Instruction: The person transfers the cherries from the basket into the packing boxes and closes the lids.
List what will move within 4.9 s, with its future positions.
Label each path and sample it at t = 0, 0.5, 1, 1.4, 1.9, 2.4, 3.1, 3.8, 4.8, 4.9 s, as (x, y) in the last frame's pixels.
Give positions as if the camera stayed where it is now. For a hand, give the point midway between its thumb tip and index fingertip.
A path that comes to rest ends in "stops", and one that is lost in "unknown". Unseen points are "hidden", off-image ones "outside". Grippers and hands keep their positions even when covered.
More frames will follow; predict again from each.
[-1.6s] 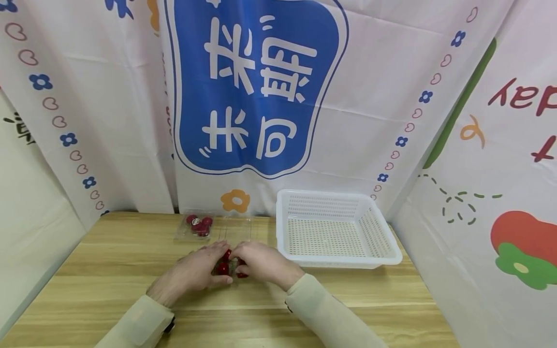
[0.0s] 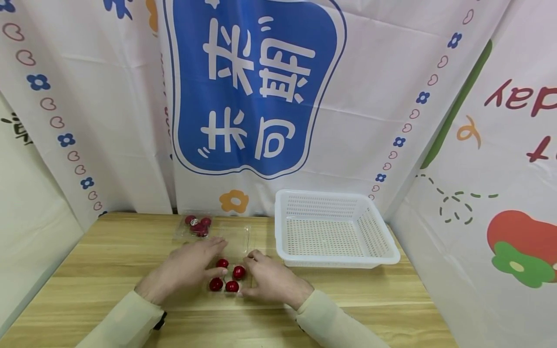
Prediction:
left hand: (220, 256) (223, 237) (226, 224) (228, 224) (226, 225) (225, 222) (224, 223) (222, 234) (226, 262) (226, 264)

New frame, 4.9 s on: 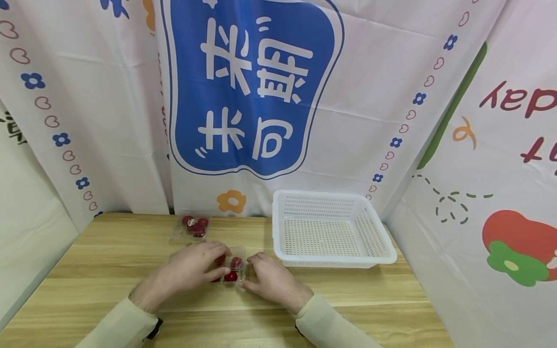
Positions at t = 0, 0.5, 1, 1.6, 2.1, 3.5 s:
left hand: (223, 264) (223, 273) (221, 273) (222, 273) (217, 266) (208, 256)
right hand: (237, 274) (235, 271) (234, 269) (235, 265) (238, 262) (242, 259)

